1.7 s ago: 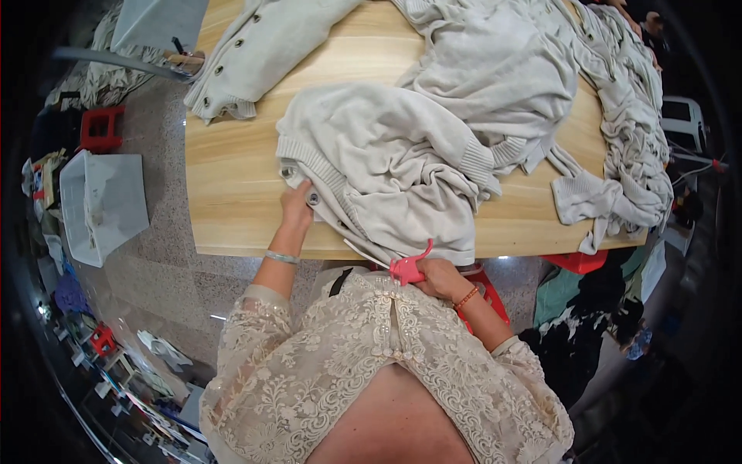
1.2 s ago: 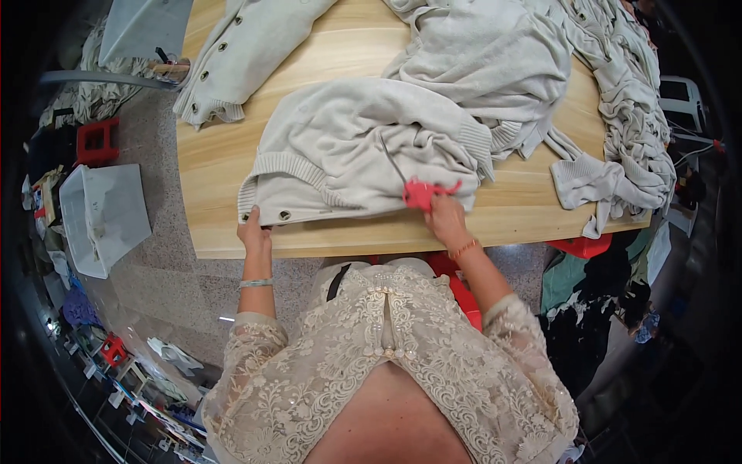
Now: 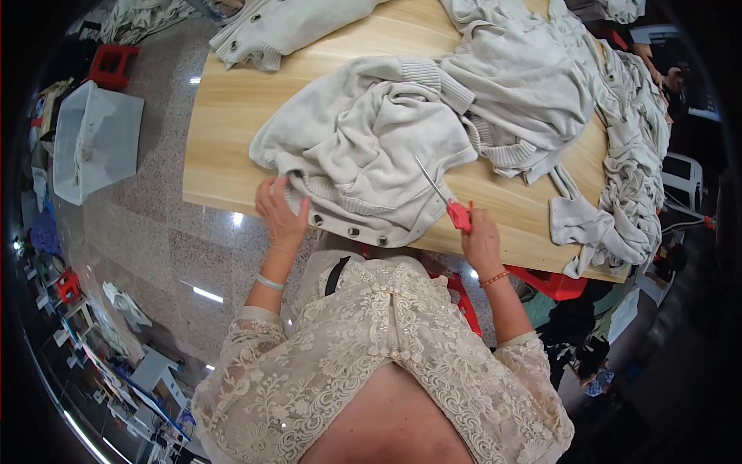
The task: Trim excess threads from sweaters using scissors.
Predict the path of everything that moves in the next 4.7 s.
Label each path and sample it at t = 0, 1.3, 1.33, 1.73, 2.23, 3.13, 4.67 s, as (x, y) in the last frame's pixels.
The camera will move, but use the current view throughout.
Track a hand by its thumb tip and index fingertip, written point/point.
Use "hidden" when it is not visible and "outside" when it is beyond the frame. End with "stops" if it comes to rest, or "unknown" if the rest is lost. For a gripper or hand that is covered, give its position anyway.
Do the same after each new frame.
red air blow gun with metal nozzle: (459, 216) (443, 189) (438, 184) (441, 148) (407, 215) (398, 229) (447, 184)
light grey buttoned sweater: (365, 145) (344, 121) (343, 123) (349, 121) (347, 126) (349, 128) (351, 134)
left hand: (310, 201)/(287, 176) (357, 196)/(360, 166) (363, 201)/(367, 170) (401, 179)/(401, 150) (295, 198)/(287, 185) (332, 211)/(329, 197) (389, 210)/(392, 200)
right hand: (465, 225)/(471, 213) (446, 204)/(452, 193) (440, 200)/(446, 187) (455, 167)/(454, 155) (420, 220)/(415, 202) (405, 240)/(407, 228) (455, 196)/(454, 190)

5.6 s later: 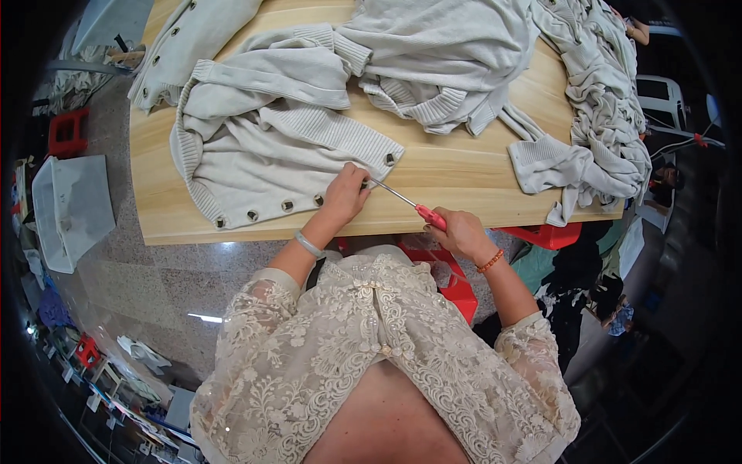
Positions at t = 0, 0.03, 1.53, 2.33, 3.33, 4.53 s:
red air blow gun with metal nozzle: (430, 216) (430, 217) (454, 217) (431, 223) (426, 189) (399, 148)
left hand: (370, 191)/(367, 177) (368, 191)/(366, 178) (383, 209)/(390, 185) (364, 223)/(369, 202) (375, 167)/(377, 163) (218, 172)/(205, 162)
right hand: (428, 230)/(434, 221) (429, 231)/(435, 222) (452, 225)/(458, 221) (432, 236)/(440, 229) (421, 196)/(421, 183) (394, 158)/(397, 144)

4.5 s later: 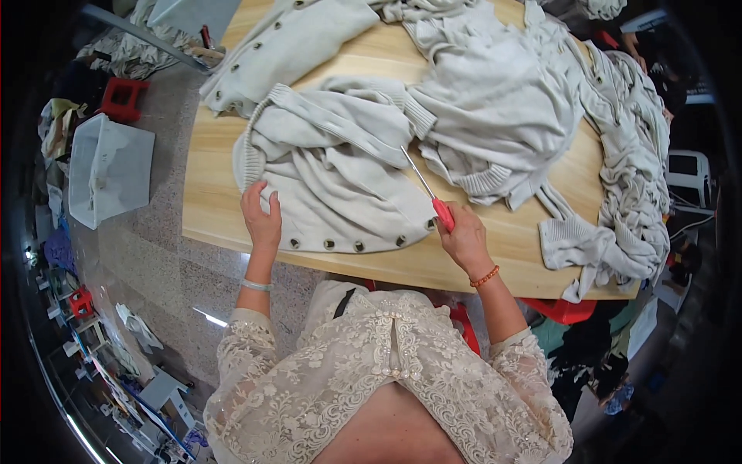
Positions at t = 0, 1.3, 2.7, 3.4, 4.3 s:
red air blow gun with metal nozzle: (443, 212) (470, 188) (433, 211) (364, 222) (373, 228)
light grey buttoned sweater: (336, 168) (311, 166) (326, 166) (326, 169) (314, 176)
left hand: (274, 194)/(264, 182) (240, 251)/(243, 250) (423, 199)/(429, 172) (428, 198)/(434, 172) (298, 207)/(292, 187)
right hand: (437, 220)/(442, 208) (465, 198)/(465, 176) (433, 225)/(444, 219) (376, 232)/(385, 225) (371, 241)/(382, 230)

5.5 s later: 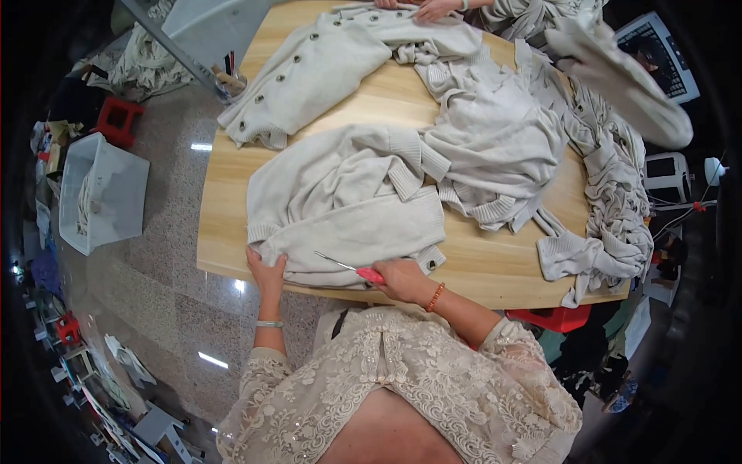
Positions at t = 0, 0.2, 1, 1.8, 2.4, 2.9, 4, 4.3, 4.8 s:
red air blow gun with metal nozzle: (369, 275) (399, 262) (444, 251) (499, 231) (559, 204) (534, 166) (453, 270) (455, 279) (407, 289)
light grey buttoned sweater: (345, 206) (346, 208) (250, 107) (286, 128) stops
light grey buttoned sweater: (499, 145) (499, 145) (499, 145) (539, 158) (549, 202) (455, 208) (403, 213) (402, 222) (397, 220)
left hand: (277, 258)/(244, 248) (269, 250)/(264, 239) outside (446, 181)/(452, 178) (547, 328)/(531, 317) (281, 172)/(294, 172) (320, 265)/(329, 256) (347, 279)/(343, 262) (342, 267)/(339, 259)
right hand: (371, 285)/(376, 274) (401, 272)/(404, 257) (442, 258)/(450, 261) (483, 239)/(493, 232) (546, 209)/(555, 200) (526, 195)/(537, 190) (466, 284)/(464, 273) (467, 287)/(467, 275) (415, 298)/(418, 289)

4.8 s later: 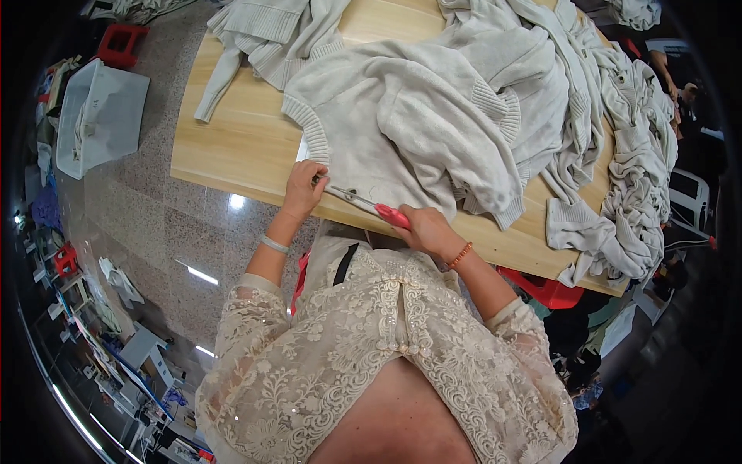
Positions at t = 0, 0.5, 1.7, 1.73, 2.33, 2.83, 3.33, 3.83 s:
red air blow gun with metal nozzle: (392, 216) (424, 233) (429, 259) (428, 259) (450, 280) (457, 257) (441, 167) (419, 228)
light grey buttoned sweater: (394, 133) (392, 131) (413, 139) (413, 140) (412, 144) (416, 138) (429, 140) (397, 139)
left hand: (325, 179)/(323, 169) (356, 202)/(358, 187) (379, 218)/(383, 206) (378, 218)/(383, 207) (408, 234)/(414, 226) (402, 227)/(401, 220) (326, 186)/(321, 172) (340, 202)/(343, 196)
right hand: (399, 228)/(405, 218) (427, 244)/(431, 232) (431, 273)/(438, 264) (428, 272)/(436, 263) (448, 291)/(455, 287) (441, 260)/(454, 258) (429, 192)/(446, 178) (430, 245)/(436, 235)

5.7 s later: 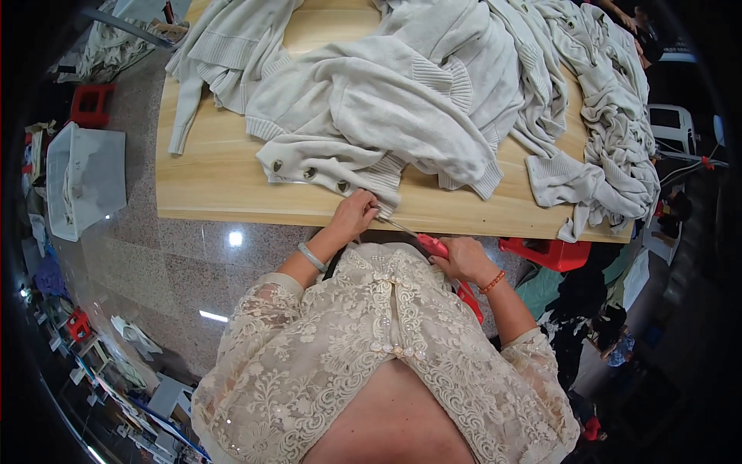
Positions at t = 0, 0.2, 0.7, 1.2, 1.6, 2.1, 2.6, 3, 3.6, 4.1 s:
red air blow gun with metal nozzle: (432, 246) (432, 241) (436, 209) (450, 114) (384, 89) (553, 36) (413, 149) (393, 38) (391, 232) (365, 130)
light grey buttoned sweater: (359, 122) (356, 122) (353, 121) (366, 101) (350, 142) (325, 43) (330, 152) (328, 147) (319, 160) (321, 170)
left hand: (374, 211)/(372, 205) (370, 208)/(373, 202) (298, 138)/(290, 125) (298, 152)/(306, 132) (284, 209)/(295, 203) (176, 66)/(161, 64) (255, 219)/(261, 216) (265, 217)/(270, 215) (224, 205)/(226, 203) (281, 146)/(276, 132)
right hand: (434, 255)/(443, 245) (433, 256)/(440, 244) (433, 211)/(436, 200) (433, 120)/(436, 127) (368, 122)/(396, 100) (502, 60)/(501, 54) (410, 168)/(417, 158) (368, 64)/(398, 57) (388, 247)/(395, 239) (359, 155)/(374, 149)

